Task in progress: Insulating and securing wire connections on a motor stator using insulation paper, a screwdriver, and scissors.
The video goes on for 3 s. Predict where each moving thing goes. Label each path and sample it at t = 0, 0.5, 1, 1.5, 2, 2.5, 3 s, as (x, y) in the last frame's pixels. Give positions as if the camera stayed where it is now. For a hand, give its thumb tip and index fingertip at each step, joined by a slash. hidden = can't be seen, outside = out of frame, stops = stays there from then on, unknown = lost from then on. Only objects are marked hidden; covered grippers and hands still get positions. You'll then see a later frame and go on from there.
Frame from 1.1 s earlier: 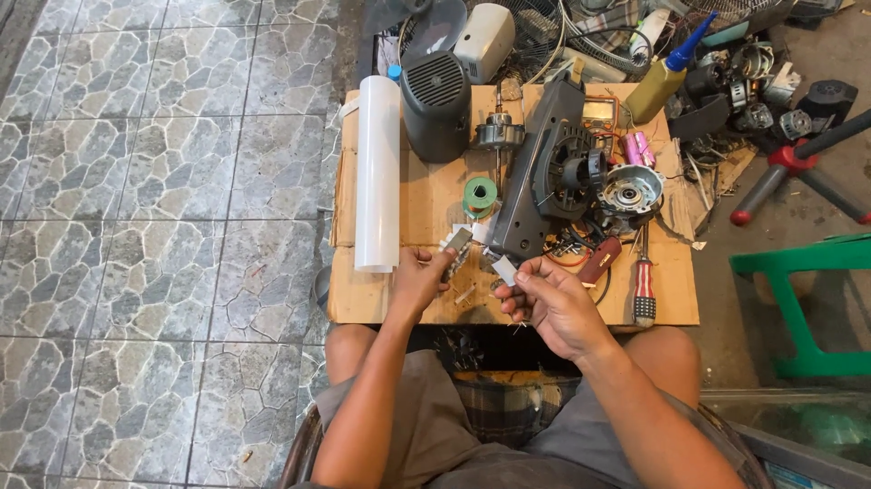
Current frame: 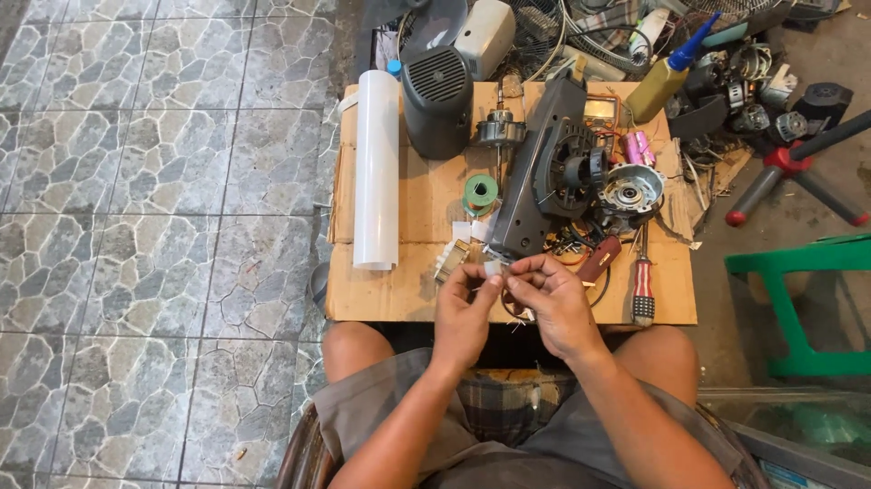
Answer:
black-handled scissors: hidden (516, 279) (541, 276) (508, 274) (512, 277) (527, 308) (511, 313)
left hand: (495, 278)/(493, 276) (480, 277)/(480, 275) (499, 285)/(499, 283) (499, 276)/(497, 280) (503, 291)/(499, 289) (484, 279)/(485, 271) (476, 274)/(482, 276)
right hand: (510, 281)/(515, 267) (532, 296)/(535, 283) (555, 290)/(564, 296) (516, 306)/(514, 285) (507, 308)/(525, 282) (516, 333)/(516, 298) (513, 355)/(506, 322)

